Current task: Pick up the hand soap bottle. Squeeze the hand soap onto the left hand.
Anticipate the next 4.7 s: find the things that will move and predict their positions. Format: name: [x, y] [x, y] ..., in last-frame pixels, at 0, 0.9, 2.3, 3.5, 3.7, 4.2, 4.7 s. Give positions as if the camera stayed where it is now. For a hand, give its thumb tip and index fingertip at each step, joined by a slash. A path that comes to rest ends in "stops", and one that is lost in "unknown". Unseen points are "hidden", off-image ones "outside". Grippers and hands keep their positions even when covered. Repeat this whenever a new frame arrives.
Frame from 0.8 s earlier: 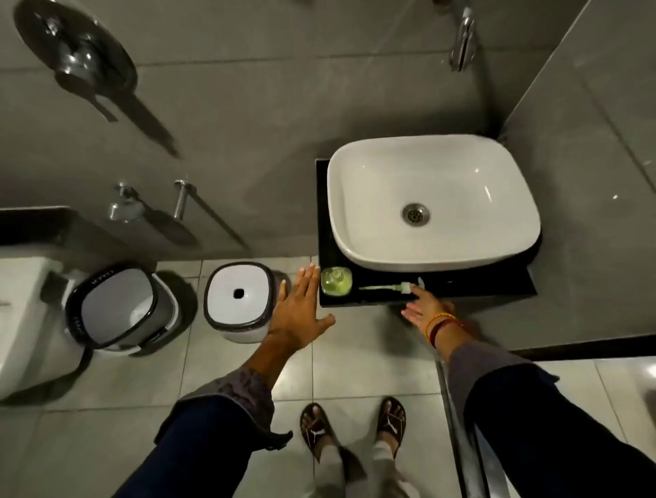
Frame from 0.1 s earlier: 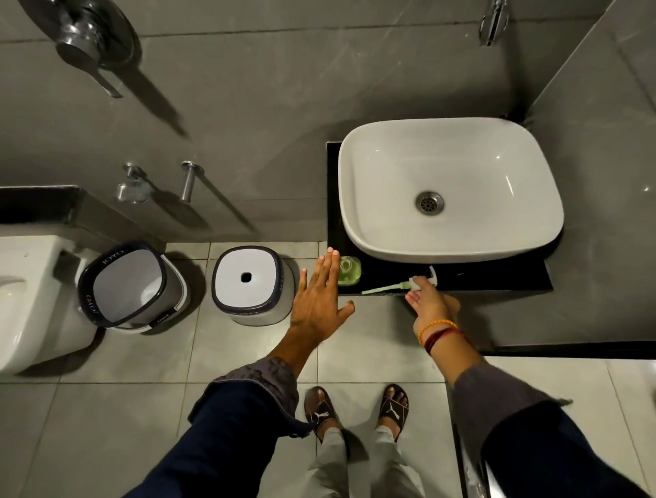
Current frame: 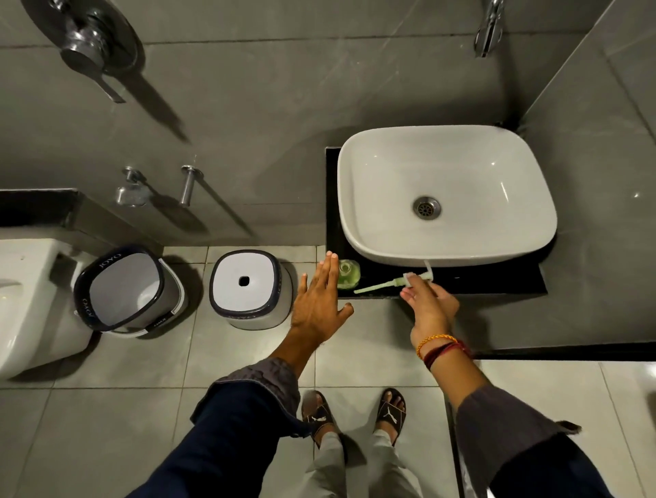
white soap pump with tube: [400, 281] [347, 264] stops
right hand: [409, 277]/[410, 280] [340, 268]/[349, 259] [335, 266]/[348, 257] [342, 272]/[351, 266] [342, 267]/[356, 267] [343, 270]/[353, 267] [335, 280]/[344, 251]

